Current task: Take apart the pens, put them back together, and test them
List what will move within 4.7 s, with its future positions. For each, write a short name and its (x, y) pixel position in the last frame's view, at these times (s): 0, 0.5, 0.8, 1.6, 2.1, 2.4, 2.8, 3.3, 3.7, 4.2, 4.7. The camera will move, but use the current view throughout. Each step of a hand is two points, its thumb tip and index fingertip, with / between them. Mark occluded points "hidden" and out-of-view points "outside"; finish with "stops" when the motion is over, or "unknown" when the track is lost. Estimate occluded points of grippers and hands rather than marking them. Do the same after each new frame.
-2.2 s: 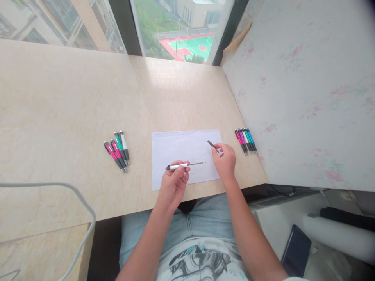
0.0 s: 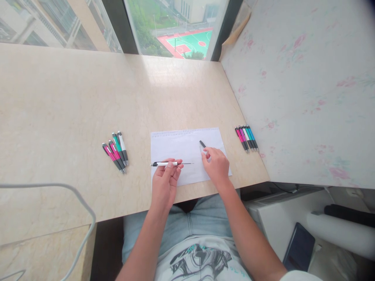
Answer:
white pen barrel with black clip: (166, 164) (174, 166) (175, 166) (162, 165) (164, 165) (167, 165) (177, 168) (174, 168) stops
thin ink refill: (186, 163) (192, 172) (193, 173) (190, 153) (196, 150) stops
small white plastic pen insert: hidden hidden hidden hidden hidden hidden hidden (189, 169) (189, 160) (189, 150) (188, 152)
left hand: (172, 164)/(173, 161) (183, 168)/(183, 165) (183, 168)/(185, 166) (169, 163)/(169, 161) (171, 164)/(172, 162) (174, 165)/(176, 162) (186, 171)/(186, 167) (184, 171)/(183, 165) (179, 169)/(177, 161) stops
right hand: (204, 154)/(204, 153) (197, 172)/(192, 172) (195, 174)/(193, 175) (194, 160)/(193, 161) (201, 158)/(199, 158) (202, 160)/(199, 158) (199, 168)/(192, 170) (193, 168)/(190, 171) (195, 154)/(191, 156) (190, 153)/(188, 150) (191, 161)/(188, 160)

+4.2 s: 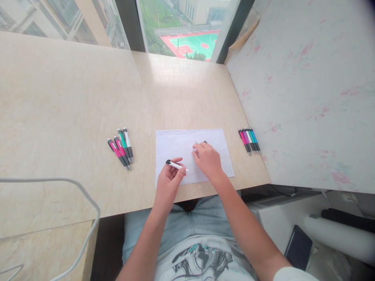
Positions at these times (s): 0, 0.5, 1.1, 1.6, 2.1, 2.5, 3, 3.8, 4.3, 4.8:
white pen barrel with black clip: (176, 165) (178, 166) (185, 161) (183, 149) (185, 149) (184, 154) stops
left hand: (185, 168)/(182, 160) (185, 169)/(181, 157) (191, 165)/(189, 158) (186, 154)/(184, 143) (187, 151)/(185, 141) (180, 167)/(179, 166) (195, 184)/(192, 193) (196, 185)/(193, 194) (195, 185)/(192, 194) (193, 189)/(193, 197)
right hand: (195, 152)/(193, 149) (197, 160)/(193, 159) (194, 173)/(193, 177) (206, 174)/(202, 175) (208, 171)/(204, 172) (222, 163)/(217, 166) (203, 181)/(206, 192) (202, 180)/(203, 189) (202, 180)/(203, 189) (208, 177)/(209, 190)

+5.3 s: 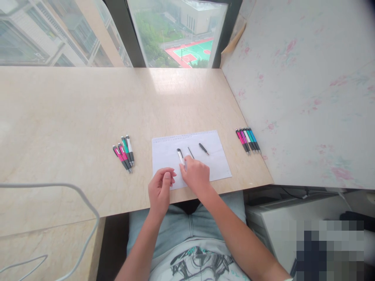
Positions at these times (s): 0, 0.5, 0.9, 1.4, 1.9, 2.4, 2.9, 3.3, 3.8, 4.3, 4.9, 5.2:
white pen barrel with black clip: (181, 156) (172, 162) (169, 163) (172, 164) (181, 162) (183, 163) (180, 163) (179, 162) (178, 160) (180, 161) (178, 158) (175, 158)
thin ink refill: (191, 153) (191, 153) (191, 153) (191, 153) (191, 153) (191, 153) (191, 153) (192, 156) (192, 154) (203, 164) (204, 162) (200, 162)
left hand: (169, 173)/(174, 172) (176, 163)/(169, 155) (172, 163)/(168, 161) (175, 165)/(172, 165) (183, 164)/(182, 162) (186, 165)/(186, 162) (181, 164)/(182, 161) (181, 163)/(182, 161) (181, 162)/(180, 159) (182, 163)/(181, 160) (181, 161)/(180, 158) (177, 160)/(177, 159)
right hand: (183, 165)/(185, 162) (181, 169)/(182, 168) (190, 156)/(188, 155) (194, 163)/(194, 163) (194, 165)/(192, 164) (194, 167)/(194, 166) (201, 164)/(200, 161) (199, 163)/(199, 165) (200, 161)/(199, 162) (214, 167)/(212, 166) (217, 165)/(214, 164) (214, 164)/(211, 164)

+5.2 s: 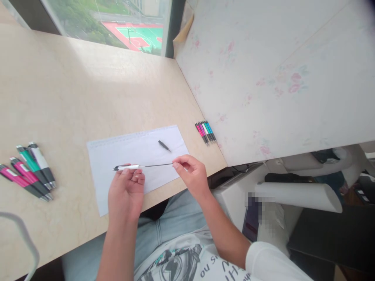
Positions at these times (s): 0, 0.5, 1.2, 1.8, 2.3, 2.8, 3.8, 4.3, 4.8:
white pen barrel with black clip: (127, 167) (136, 168) (140, 167) (129, 166) (126, 167) (128, 167) (126, 166) (138, 155) (141, 156)
black pen grip with metal tip: (165, 146) (165, 146) (165, 146) (163, 147) (169, 143) (175, 138) stops
thin ink refill: (160, 165) (158, 166) (161, 165) (142, 162) (143, 162) (147, 162) (148, 161) (158, 151) (160, 152)
small metal spring: hidden hidden hidden hidden hidden (163, 158) (168, 152) (171, 149) (170, 149)
left hand: (130, 169)/(130, 167) (140, 170)/(140, 166) (145, 169)/(145, 165) (130, 168)/(129, 167) (128, 168)/(128, 166) (130, 167)/(132, 165) (131, 167)/(130, 165) (144, 155)/(142, 153) (146, 158)/(145, 155)
right hand: (175, 164)/(173, 165) (172, 166)/(169, 166) (170, 161)/(171, 171) (169, 151)/(161, 146) (163, 146)/(159, 150) (168, 147)/(163, 148) (167, 169)/(164, 174) (176, 146)/(176, 145) (172, 150)/(172, 149)

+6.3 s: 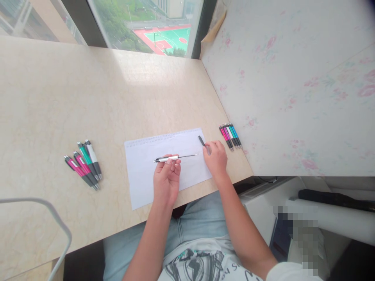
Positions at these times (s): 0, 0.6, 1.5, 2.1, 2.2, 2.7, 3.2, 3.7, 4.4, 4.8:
black pen grip with metal tip: (203, 144) (205, 155) (197, 159) (196, 161) (195, 162) (192, 160) stops
left hand: (173, 159)/(171, 156) (168, 160)/(166, 157) (179, 162)/(179, 159) (179, 164)/(178, 160) stops
right hand: (205, 148)/(204, 146) (212, 156)/(212, 153) (202, 161)/(201, 158) (201, 163)/(200, 161) (201, 164)/(200, 164) (200, 161)/(198, 159) (200, 159)/(199, 171) stops

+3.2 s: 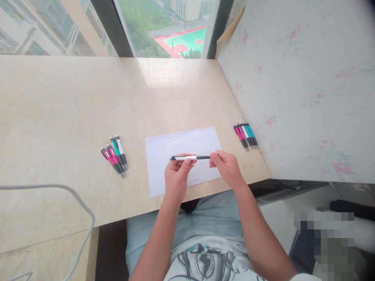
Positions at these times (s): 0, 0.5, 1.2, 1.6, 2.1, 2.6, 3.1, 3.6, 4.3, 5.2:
white pen barrel with black clip: (183, 158) (182, 157) (182, 158) (182, 158) (182, 158) (182, 159) (179, 158) (181, 160) (229, 147) (235, 149)
black pen grip with metal tip: (205, 157) (204, 157) (204, 157) (204, 157) (204, 158) (203, 158) (201, 158) (200, 159) (212, 162) (216, 164)
left hand: (190, 159)/(189, 155) (189, 158)/(188, 156) (190, 159)/(189, 156) (190, 159)/(189, 156) (190, 159)/(189, 156) (189, 161)/(188, 157) (184, 158)/(185, 155) (187, 160)/(188, 158) (187, 161)/(188, 162) (191, 167)/(194, 162)
right hand: (212, 154)/(211, 166) (212, 154)/(211, 165) (211, 155)/(211, 164) (212, 154)/(213, 165) (212, 154)/(215, 167) (210, 154)/(213, 169) (202, 160)/(200, 156) (204, 157)/(203, 160) (239, 137)/(227, 149) (247, 139)/(240, 154)

